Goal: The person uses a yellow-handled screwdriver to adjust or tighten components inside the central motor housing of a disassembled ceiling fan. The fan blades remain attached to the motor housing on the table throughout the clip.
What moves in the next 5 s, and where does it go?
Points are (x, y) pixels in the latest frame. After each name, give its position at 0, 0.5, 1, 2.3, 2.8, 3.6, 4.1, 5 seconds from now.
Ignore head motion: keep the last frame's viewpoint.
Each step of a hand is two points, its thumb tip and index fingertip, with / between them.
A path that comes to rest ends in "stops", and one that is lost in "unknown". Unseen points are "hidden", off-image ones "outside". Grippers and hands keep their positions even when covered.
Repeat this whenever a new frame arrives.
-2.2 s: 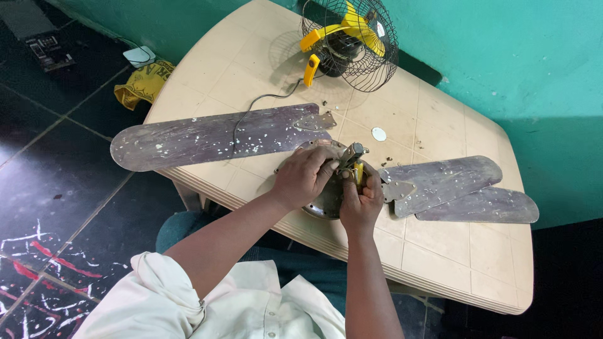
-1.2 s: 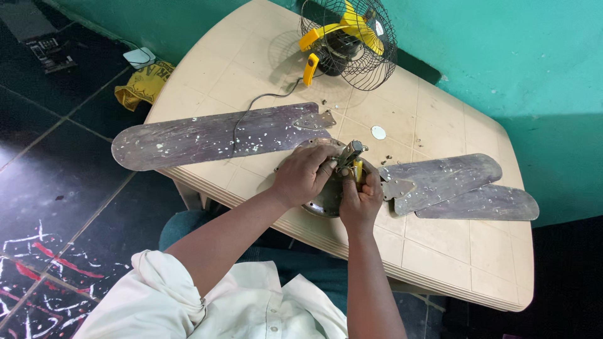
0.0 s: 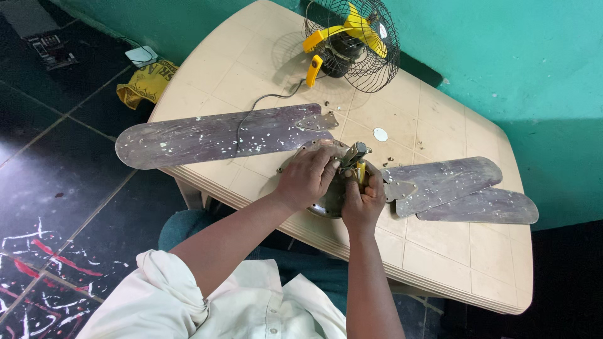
yellow-handled screwdriver: (361, 172) (361, 171) (358, 171) (350, 175) (350, 179) stops
left hand: (337, 163)/(339, 153) (318, 158)/(315, 153) (276, 171)/(276, 166) (324, 172)/(337, 149) (326, 172)/(337, 153) (326, 174)/(337, 156) (330, 171)/(337, 155) (330, 169)/(334, 154)
right hand: (350, 177)/(358, 163) (348, 171)/(358, 162) (345, 171)/(354, 162) (345, 184)/(355, 165) (338, 182)/(351, 166) (339, 182)/(352, 168) (339, 183)/(351, 169) (340, 187)/(352, 171)

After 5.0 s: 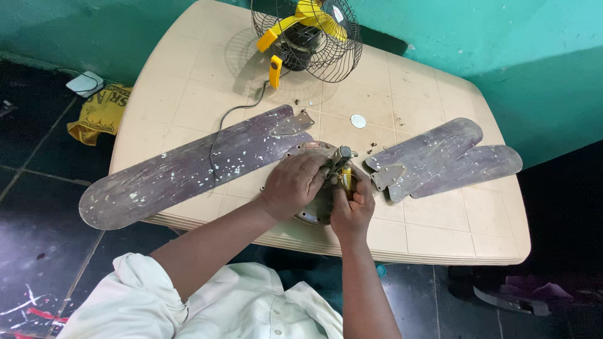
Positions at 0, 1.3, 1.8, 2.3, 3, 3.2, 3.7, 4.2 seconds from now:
yellow-handled screwdriver: (347, 178) (346, 179) (347, 179) (351, 178) (351, 176) (351, 173) (397, 170) (364, 172)
small metal nut: hidden hidden (315, 166) (265, 186) (262, 179) stops
left hand: (326, 172)/(326, 157) (325, 171)/(323, 160) (315, 167)/(319, 159) (263, 179)/(267, 169) (264, 177)/(271, 171) (298, 176)/(301, 155) (326, 175)/(332, 149) (327, 175)/(330, 154)
right hand: (338, 186)/(346, 167) (338, 187)/(343, 168) (335, 182)/(345, 166) (338, 179)/(351, 167) (339, 178)/(353, 163) (342, 179)/(353, 160) (380, 165)/(383, 160) (345, 173)/(347, 164)

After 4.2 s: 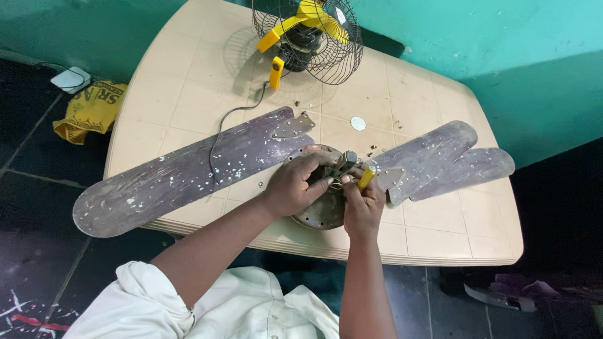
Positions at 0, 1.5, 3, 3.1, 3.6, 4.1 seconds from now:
yellow-handled screwdriver: (366, 178) (384, 186) (378, 186) (378, 185) (379, 186) (377, 181)
left hand: (328, 181)/(332, 161) (324, 185)/(332, 158) (345, 171)/(347, 156) (343, 167)/(346, 154) (341, 174)/(343, 151) (329, 179)/(332, 156)
right hand: (346, 179)/(347, 170) (361, 181)/(368, 177) (357, 181)/(359, 174) (358, 180)/(359, 174) (361, 178)/(360, 173) (359, 176)/(354, 169)

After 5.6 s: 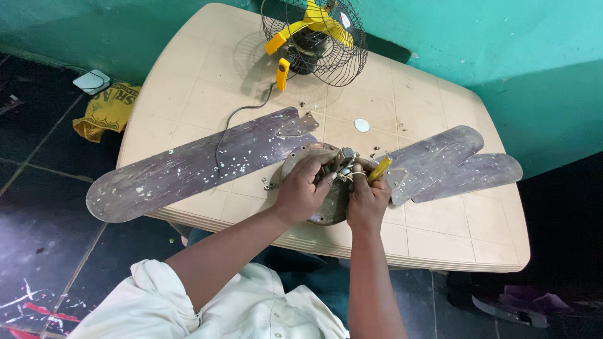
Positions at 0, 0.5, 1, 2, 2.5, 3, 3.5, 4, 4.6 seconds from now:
yellow-handled screwdriver: (379, 169) (382, 170) (382, 177) (388, 181) (385, 180) (383, 174) (381, 167) (377, 158) (379, 167)
left hand: (332, 177)/(333, 157) (331, 177)/(333, 157) (331, 175)/(330, 165) (345, 175)/(343, 158) (343, 174)/(344, 158) (341, 174)/(340, 156) (340, 174)/(338, 155) (338, 177)/(339, 157) (336, 178)/(334, 161)

